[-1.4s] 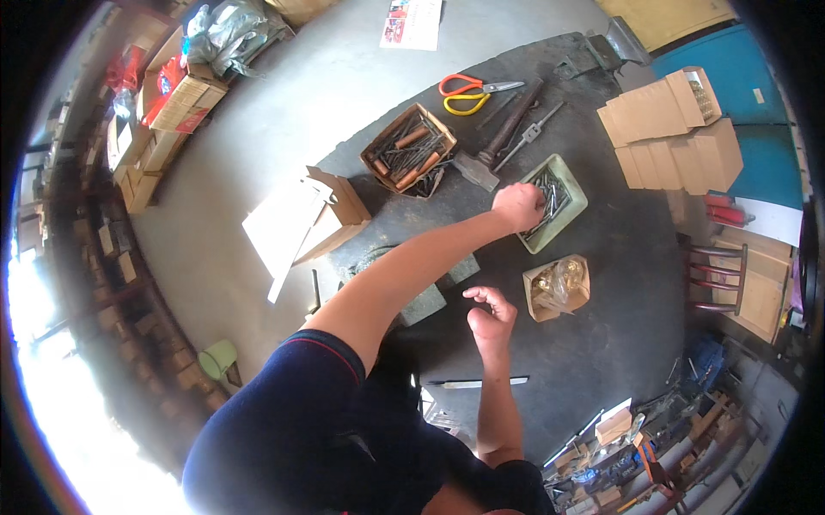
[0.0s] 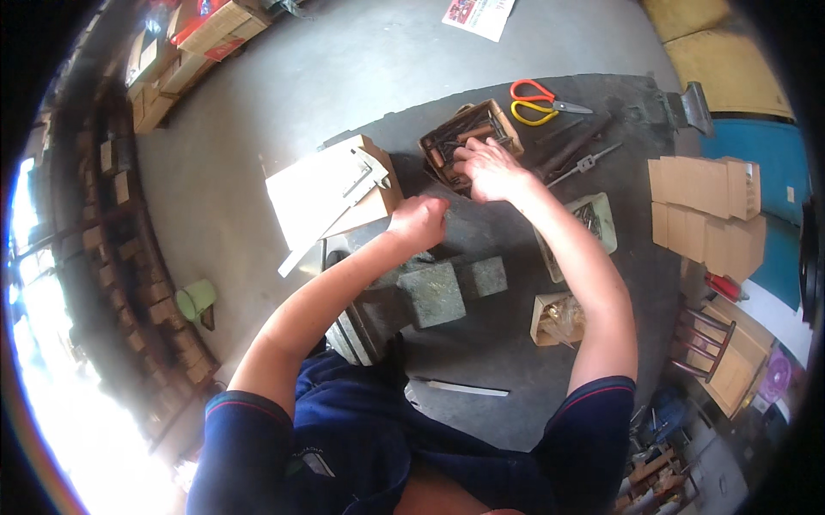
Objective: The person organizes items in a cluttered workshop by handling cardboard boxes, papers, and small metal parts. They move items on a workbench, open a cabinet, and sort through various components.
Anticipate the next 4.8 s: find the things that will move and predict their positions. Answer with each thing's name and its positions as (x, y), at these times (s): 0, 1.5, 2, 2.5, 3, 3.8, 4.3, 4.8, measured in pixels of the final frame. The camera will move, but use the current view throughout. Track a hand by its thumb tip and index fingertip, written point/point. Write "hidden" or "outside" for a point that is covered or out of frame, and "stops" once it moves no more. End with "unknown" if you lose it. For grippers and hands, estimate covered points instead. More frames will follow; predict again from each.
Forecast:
wooden-handled file: (498, 130) (507, 124) (496, 148) (485, 172) (485, 172) hidden hidden hidden
left hand: (438, 218)/(444, 208) (447, 173)/(448, 167) (430, 172)/(428, 160) (480, 244)/(469, 236) (416, 292)/(422, 266) (216, 314)/(218, 302) (167, 261)/(178, 258) (164, 126)/(175, 132)
right hand: (475, 184)/(460, 168) (503, 142)/(502, 143) (468, 166)/(470, 157) (512, 246)/(492, 221) (568, 252)/(574, 245) (553, 272)/(567, 258) (154, 279)/(149, 263) (222, 105)/(219, 105)

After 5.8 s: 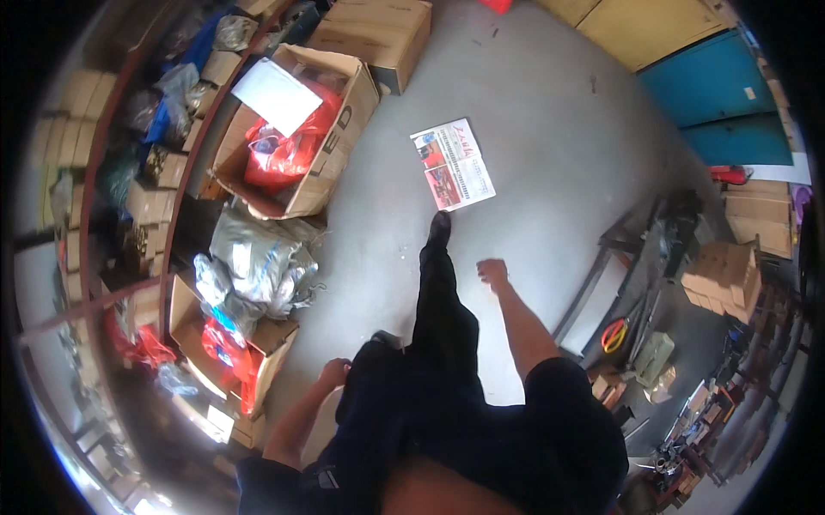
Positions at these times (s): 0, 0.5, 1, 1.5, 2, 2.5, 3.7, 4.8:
folded newspaper: (452, 165) (452, 165) (446, 170) (426, 171) (401, 121) (248, 118) hidden hidden
left hand: (348, 371)/(351, 370) (401, 253)/(400, 250) (393, 214)/(394, 209) (404, 212)/(402, 211) (407, 218)/(410, 220) (331, 241)/(336, 241) (469, 69)/(464, 71) (659, 101)/(656, 104)
right hand: (480, 266)/(480, 269) (473, 179)/(474, 180) (469, 166)/(468, 167) (447, 179)/(444, 179) (455, 138)/(433, 136) (280, 102)/(277, 108) (535, 168)/(534, 167) (641, 141)/(637, 143)

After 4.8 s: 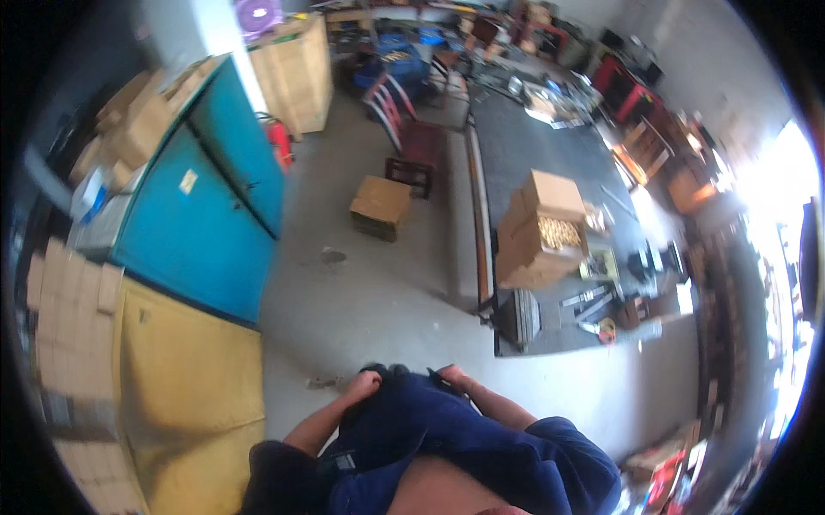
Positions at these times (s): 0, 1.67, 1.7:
left hand: (371, 384)/(375, 383) (612, 389)/(610, 391) (615, 387)/(613, 389)
right hand: (430, 379)/(430, 379) (607, 446)/(601, 444) (613, 443)/(607, 442)

